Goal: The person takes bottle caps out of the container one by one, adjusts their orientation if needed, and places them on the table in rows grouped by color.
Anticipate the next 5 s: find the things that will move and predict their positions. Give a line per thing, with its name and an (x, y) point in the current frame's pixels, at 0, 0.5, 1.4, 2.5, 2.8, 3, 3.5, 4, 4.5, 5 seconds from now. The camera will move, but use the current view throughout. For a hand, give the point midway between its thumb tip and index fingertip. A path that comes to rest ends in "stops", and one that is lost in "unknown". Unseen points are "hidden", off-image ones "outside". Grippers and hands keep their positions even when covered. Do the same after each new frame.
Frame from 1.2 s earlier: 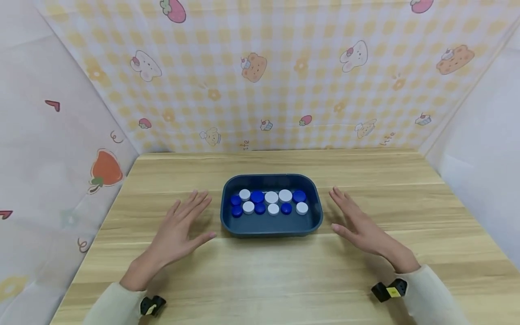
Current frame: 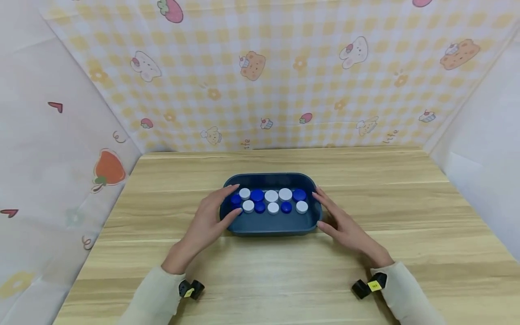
small white bottle cap: (273, 208) (273, 208) (273, 208) (273, 208) (273, 209) (272, 209) (273, 212) (273, 211) (265, 206) (235, 210)
left hand: (237, 200) (250, 203) (264, 209) (275, 211) (275, 212) (273, 211) (275, 216) (276, 215) (267, 211) (237, 215)

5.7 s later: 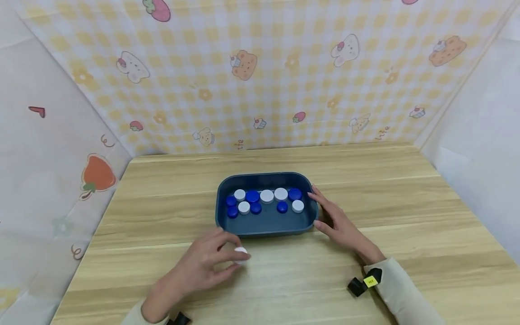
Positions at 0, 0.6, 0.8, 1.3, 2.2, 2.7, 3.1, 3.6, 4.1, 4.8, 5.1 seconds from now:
small white bottle cap: (241, 255) (244, 265) stops
left hand: (242, 264) (244, 273) (243, 273) (245, 269) (262, 197) (268, 195) (269, 195) (269, 197) (267, 201) (270, 206) (270, 207)

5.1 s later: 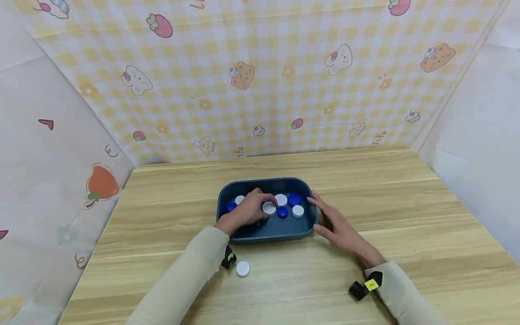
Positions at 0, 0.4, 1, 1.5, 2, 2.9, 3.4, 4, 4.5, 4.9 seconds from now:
large white bottle cap: (269, 208) (269, 208) (268, 209) (269, 210) (270, 206) (268, 245) (263, 269) (260, 272) (260, 270) (260, 268)
left hand: (270, 212) (271, 212) (271, 214) (271, 215) (272, 210) (271, 253) (265, 274) (262, 278) (262, 275) (264, 274)

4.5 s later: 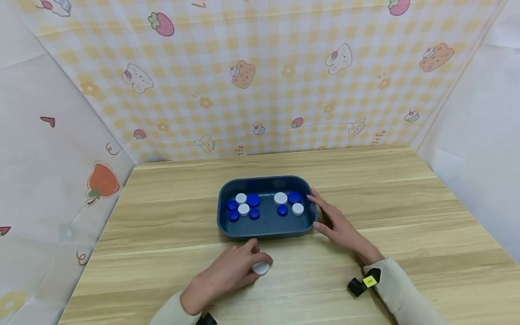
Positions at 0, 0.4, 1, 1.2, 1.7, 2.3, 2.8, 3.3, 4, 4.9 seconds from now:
left hand: (262, 272) (264, 271) (272, 229) (274, 213) (282, 204) (286, 210) (284, 214) (283, 214) (282, 223) (280, 221)

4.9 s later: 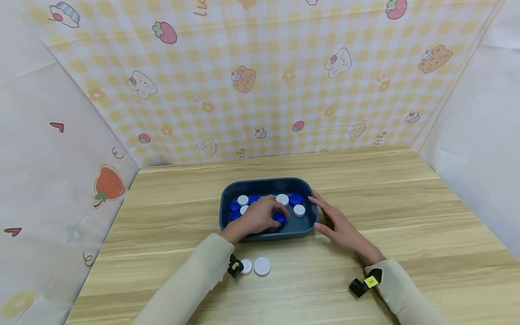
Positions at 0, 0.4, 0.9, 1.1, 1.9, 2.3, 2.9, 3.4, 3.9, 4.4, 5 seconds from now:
small blue bottle cap: (279, 218) (271, 224) (265, 233) (261, 245) (242, 288) (244, 297) stops
left hand: (282, 222) (271, 227) (266, 238) (262, 251) (244, 294) (247, 304) (248, 304) (254, 297) (259, 253) (272, 211) (281, 196)

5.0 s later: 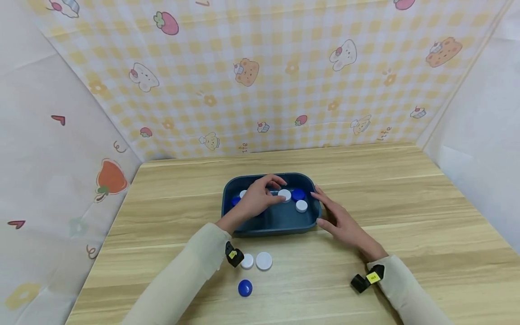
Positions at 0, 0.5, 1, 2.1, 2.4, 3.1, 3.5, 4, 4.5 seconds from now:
large white bottle cap: (284, 194) (284, 194) (284, 196) (288, 210) (288, 212) (285, 208) (283, 207) (284, 239) (285, 265)
left hand: (283, 191) (284, 191) (285, 196) (290, 214) (291, 215) (288, 211) (285, 211) (288, 246) (288, 268)

